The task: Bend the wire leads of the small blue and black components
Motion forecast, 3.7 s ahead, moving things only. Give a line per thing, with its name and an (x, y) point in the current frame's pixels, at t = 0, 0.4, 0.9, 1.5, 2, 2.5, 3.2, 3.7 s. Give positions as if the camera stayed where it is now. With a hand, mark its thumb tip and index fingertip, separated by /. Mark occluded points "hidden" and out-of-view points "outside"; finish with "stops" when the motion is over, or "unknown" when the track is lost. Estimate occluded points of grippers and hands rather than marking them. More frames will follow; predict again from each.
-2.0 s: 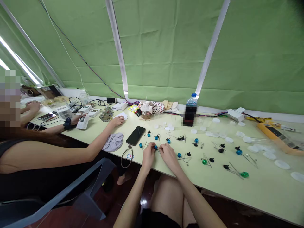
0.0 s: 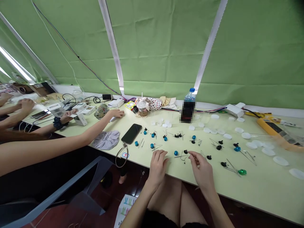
left hand: (165, 159)/(168, 153) (175, 154)/(178, 152) (175, 155)/(176, 153) (174, 154)/(174, 152) (177, 156)/(178, 149) (175, 175)/(176, 163) (177, 181)/(187, 176) (174, 184)/(185, 178)
right hand: (192, 157)/(188, 153) (186, 158)/(182, 158) (182, 157)/(180, 158) (184, 157)/(182, 159) (217, 167)/(211, 162) (236, 170)/(223, 162) (196, 183)/(192, 174) (196, 186)/(191, 178)

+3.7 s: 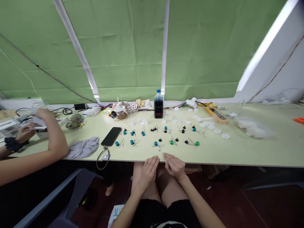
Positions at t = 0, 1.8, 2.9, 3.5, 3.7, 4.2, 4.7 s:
left hand: (152, 168)/(159, 160) (116, 136)/(116, 130) (115, 138)/(115, 135) (117, 145)/(117, 145) (117, 146)/(116, 144) (111, 148)/(115, 151) (110, 148)/(114, 152)

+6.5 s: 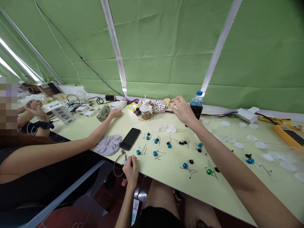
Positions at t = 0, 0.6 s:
right hand: (173, 107)/(170, 102) (157, 119)/(154, 117)

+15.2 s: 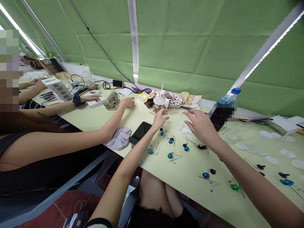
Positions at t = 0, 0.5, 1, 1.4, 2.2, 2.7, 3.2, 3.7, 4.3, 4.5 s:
shiny blue round component: (162, 133) (162, 133) (162, 133) (162, 133) (163, 133) (163, 131) (160, 128) (161, 129) (156, 130) (156, 129)
left hand: (169, 118)/(169, 112) (167, 118)/(166, 113) (168, 119)/(166, 113) (161, 120)/(161, 113) (162, 134)/(164, 133) (164, 133)/(165, 131) (161, 129)/(160, 127) (162, 133)/(162, 131) (158, 134)/(157, 131) (158, 133)/(158, 130)
right hand: (187, 121)/(184, 114) (176, 118)/(174, 115) (164, 128)/(162, 129) (168, 132)/(167, 133) (168, 135)/(168, 135) (165, 134)/(167, 135) (165, 134)/(166, 136) (167, 130)/(165, 130) (168, 130)/(167, 131) (168, 131)/(167, 132)

